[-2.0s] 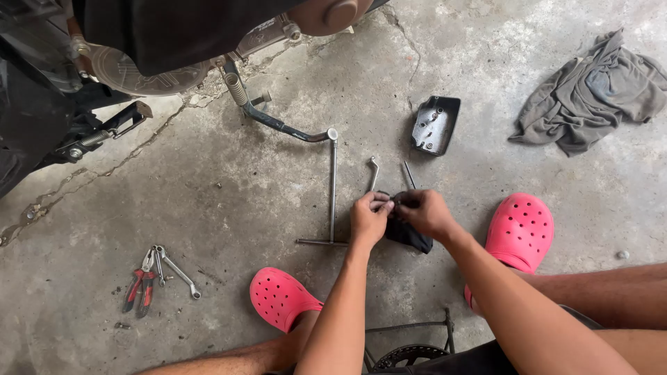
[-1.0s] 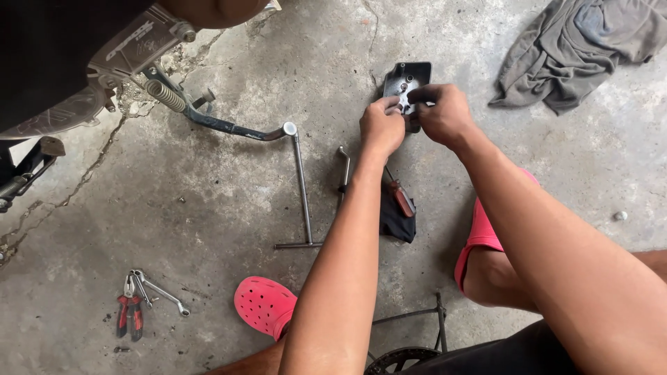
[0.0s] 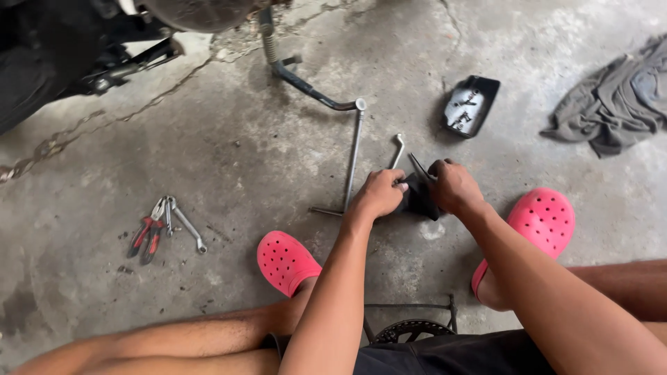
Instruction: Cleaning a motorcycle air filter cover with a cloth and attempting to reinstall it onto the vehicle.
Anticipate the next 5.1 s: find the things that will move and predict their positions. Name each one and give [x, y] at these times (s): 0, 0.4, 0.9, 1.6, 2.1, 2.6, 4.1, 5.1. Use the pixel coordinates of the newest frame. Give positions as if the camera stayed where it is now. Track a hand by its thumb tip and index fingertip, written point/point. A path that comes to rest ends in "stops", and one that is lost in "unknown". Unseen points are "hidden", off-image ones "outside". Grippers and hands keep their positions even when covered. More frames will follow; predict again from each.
black cloth: [416, 199] [380, 117] [384, 103] [400, 91] [365, 107] [377, 111] [388, 114] [385, 104]
left hand: [400, 185]/[404, 182] [367, 128]/[357, 123] [351, 109]/[345, 108] [361, 74]/[364, 66] [338, 94]/[339, 67] [344, 105]/[332, 78] [359, 120]/[328, 72] [338, 68]/[303, 36]
right hand: [428, 182]/[435, 174] [395, 121]/[397, 108] [403, 82]/[412, 69] [399, 77]/[392, 50] [378, 85]/[424, 53] [372, 82]/[374, 91] [418, 37]/[402, 20] [421, 12]/[411, 55]

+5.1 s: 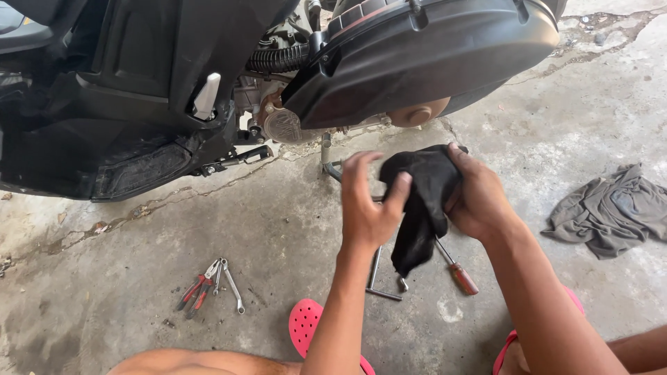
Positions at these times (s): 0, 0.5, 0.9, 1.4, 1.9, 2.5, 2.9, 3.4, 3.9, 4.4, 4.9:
black cloth: [422, 198] [412, 191] [405, 203] [408, 181] [401, 218] [406, 206] [407, 202] [419, 171] [434, 34] [446, 39] outside
left hand: [408, 172]/[383, 152] [395, 175]/[398, 174] [404, 226]/[418, 181] [387, 172]/[409, 180] [375, 173]/[383, 181] [406, 192]/[375, 162] [397, 214]/[398, 200] [426, 203]/[421, 167] [390, 158]/[371, 116] [384, 132]/[317, 51] [373, 135]/[310, 59]
right hand: [455, 144]/[448, 167] [430, 173]/[463, 149] [438, 168]/[422, 161] [406, 210]/[389, 192] [420, 192]/[406, 173] [416, 182]/[436, 160] [413, 202]/[413, 202] [419, 170]/[419, 164] [405, 86]/[415, 41] [402, 102]/[419, 79] [390, 50]/[399, 5]

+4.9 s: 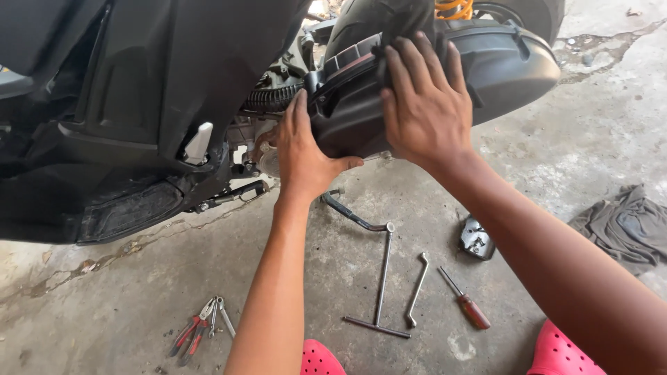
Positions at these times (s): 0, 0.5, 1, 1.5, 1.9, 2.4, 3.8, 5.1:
black cloth: [409, 36] [427, 44] [406, 82] [430, 68] [441, 49] [417, 40] [521, 56] [464, 35]
left hand: [370, 167]/[304, 94] [366, 167]/[304, 96] [397, 147]/[351, 59] [418, 118]/[418, 58] [412, 114]/[415, 45] [435, 119]/[393, 53] [433, 122]/[396, 55] [439, 121]/[397, 54]
right hand: [386, 88]/[393, 46] [402, 74]/[402, 43] [410, 113]/[400, 74] [429, 129]/[418, 95] [420, 106]/[422, 63] [409, 67]/[406, 44] [511, 91]/[520, 51] [482, 47]/[478, 18]

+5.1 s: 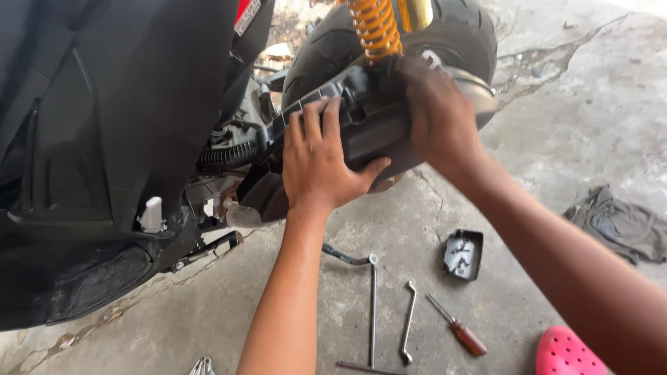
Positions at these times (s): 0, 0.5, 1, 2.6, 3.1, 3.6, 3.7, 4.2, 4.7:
black cloth: [394, 73] [369, 14] [411, 9] [431, 25] [456, 69] [472, 104] [485, 79] [363, 80] [303, 130]
left hand: [389, 154]/[335, 96] [391, 154]/[334, 100] [385, 157]/[334, 98] [388, 155]/[340, 95] [386, 153]/[337, 96] [384, 157]/[338, 99] [383, 155]/[338, 99] [372, 142]/[329, 84] [287, 157]/[288, 136]
right hand: [414, 82]/[404, 56] [387, 63]/outside [423, 62]/[414, 2] outside/[461, 4] [458, 87]/[453, 63] [479, 109]/[484, 78] [489, 95]/[486, 77] [373, 113]/[363, 87] [367, 121]/[361, 69]

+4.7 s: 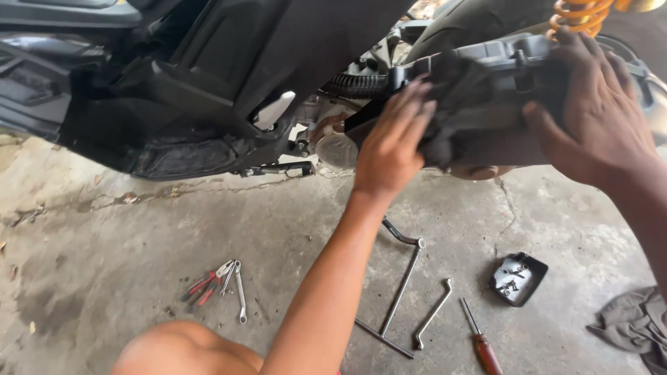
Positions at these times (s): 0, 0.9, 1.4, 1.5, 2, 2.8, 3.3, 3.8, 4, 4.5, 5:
black cloth: [450, 99] [425, 78] [394, 84] [371, 91] [383, 82] [399, 87] [409, 90] [442, 88] [396, 111] [406, 110] [389, 132]
left hand: [417, 121]/[433, 100] [453, 102]/[442, 76] [425, 107]/[414, 80] [389, 108]/[379, 87] [402, 107]/[398, 81] [498, 55]/[507, 62] [402, 118]/[401, 87] [486, 101]/[488, 78] [394, 114]/[393, 96] [429, 133]/[425, 110] [399, 156]/[384, 139]
right hand: [537, 113]/[562, 53] [536, 99]/[545, 56] [531, 105]/[538, 56] [532, 104]/[539, 56] [536, 102]/[551, 48] [561, 95]/[566, 49] [563, 99]/[570, 55] [548, 102]/[556, 54] [555, 106]/[563, 54] stops

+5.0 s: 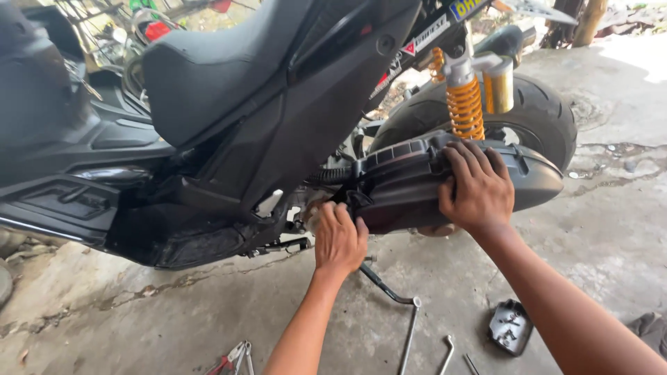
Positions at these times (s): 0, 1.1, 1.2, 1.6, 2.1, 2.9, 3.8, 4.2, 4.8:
black cloth: [348, 202] [409, 225] [451, 215] [431, 217] [434, 196] [550, 208] [451, 236] [408, 239] [326, 237]
left hand: [358, 220]/[345, 208] [382, 250]/[374, 194] [383, 249]/[372, 193] [388, 246]/[370, 193] [385, 246]/[368, 193] [385, 239]/[368, 191] [388, 238]/[368, 185] [355, 228]/[352, 214] [324, 233]/[308, 233]
right hand: [449, 175]/[444, 144] [418, 263]/[393, 241] [452, 249]/[430, 231] [433, 248]/[402, 231] [420, 232]/[404, 212] [585, 192]/[562, 190] [430, 233]/[433, 227] [415, 228]/[414, 239] [387, 259]/[385, 248]

